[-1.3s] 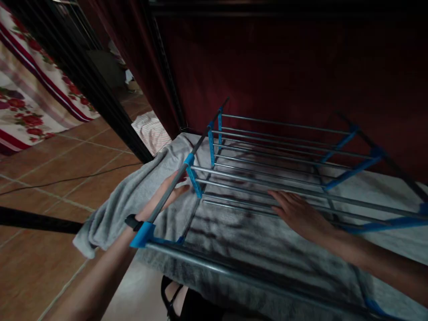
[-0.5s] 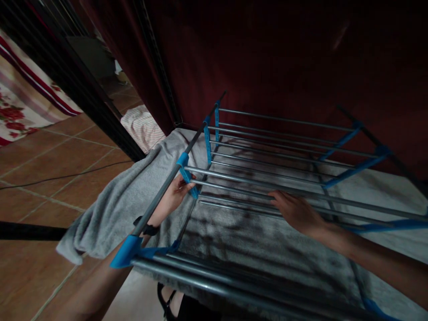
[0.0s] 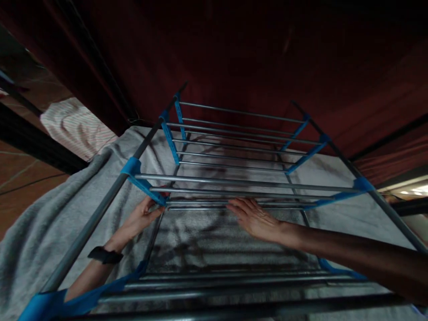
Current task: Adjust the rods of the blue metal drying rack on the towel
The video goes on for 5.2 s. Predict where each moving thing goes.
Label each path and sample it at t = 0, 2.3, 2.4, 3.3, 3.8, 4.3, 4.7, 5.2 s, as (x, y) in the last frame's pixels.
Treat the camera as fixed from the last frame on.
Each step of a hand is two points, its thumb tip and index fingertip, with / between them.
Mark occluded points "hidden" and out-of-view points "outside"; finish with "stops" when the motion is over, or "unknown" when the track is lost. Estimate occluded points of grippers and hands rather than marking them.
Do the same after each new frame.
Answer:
left hand: (168, 207)/(167, 196) (171, 213)/(176, 201) (171, 213)/(176, 201) (178, 208)/(175, 206) unknown
right hand: (240, 220)/(227, 209) (226, 213)/(224, 211) (226, 212)/(223, 209) (225, 210)/(222, 207) (323, 229)/(307, 230) (333, 219)/(323, 214) (306, 206)/(308, 217) unknown

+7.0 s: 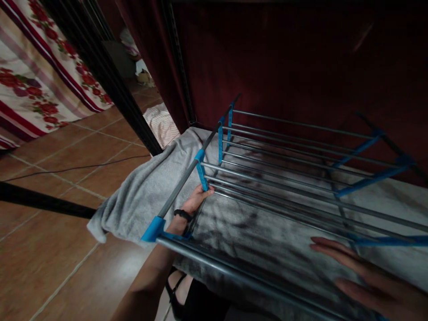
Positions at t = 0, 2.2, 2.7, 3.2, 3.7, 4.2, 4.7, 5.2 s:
right hand: (339, 278)/(323, 245) (273, 217)/(269, 215) stops

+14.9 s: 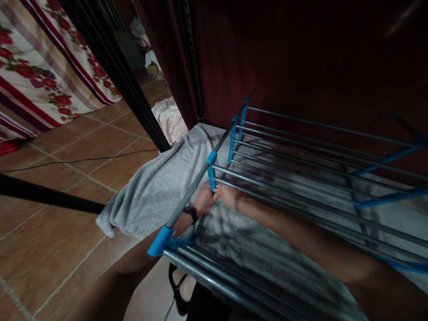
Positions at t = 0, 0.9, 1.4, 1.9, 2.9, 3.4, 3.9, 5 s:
metal drying rack with blue connectors: (289, 194) (285, 195) (285, 194) (286, 193) (285, 193) (285, 194) (285, 194) (279, 192)

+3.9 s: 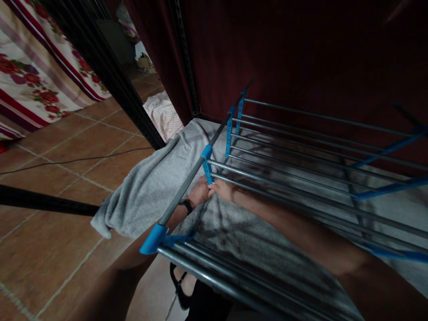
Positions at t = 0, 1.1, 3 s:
right hand: (207, 186)/(211, 186) (256, 202)/(258, 204) (276, 208)/(275, 212)

